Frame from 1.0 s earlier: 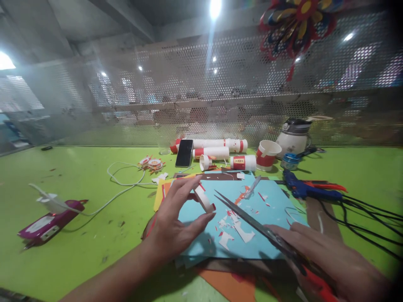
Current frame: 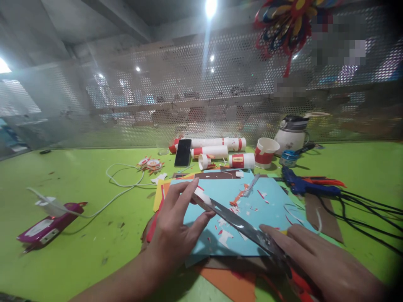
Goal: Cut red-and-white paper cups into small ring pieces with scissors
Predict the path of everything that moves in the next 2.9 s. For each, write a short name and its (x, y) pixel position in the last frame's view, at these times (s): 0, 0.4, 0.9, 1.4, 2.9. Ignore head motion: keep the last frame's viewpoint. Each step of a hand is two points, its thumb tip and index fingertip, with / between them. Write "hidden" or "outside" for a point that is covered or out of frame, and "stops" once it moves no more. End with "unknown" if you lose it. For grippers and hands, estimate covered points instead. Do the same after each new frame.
right hand: (278, 270)/(261, 233) (280, 269)/(261, 233) (287, 269)/(265, 235) (287, 266)/(262, 233) (291, 266)/(264, 237)

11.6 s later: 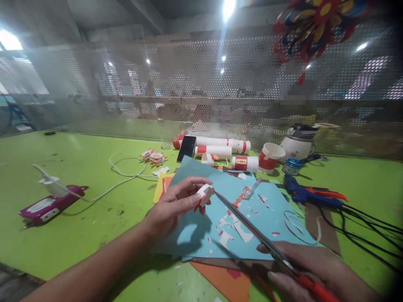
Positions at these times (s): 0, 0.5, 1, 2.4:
red-and-white paper cup base: (204, 195) (208, 201) (208, 201) (211, 186)
large red-handled scissors: hidden (275, 227) (260, 226) (245, 225)
left hand: (201, 200)/(210, 186) (209, 220)/(215, 185) (214, 216)/(216, 184) (203, 180)/(222, 161)

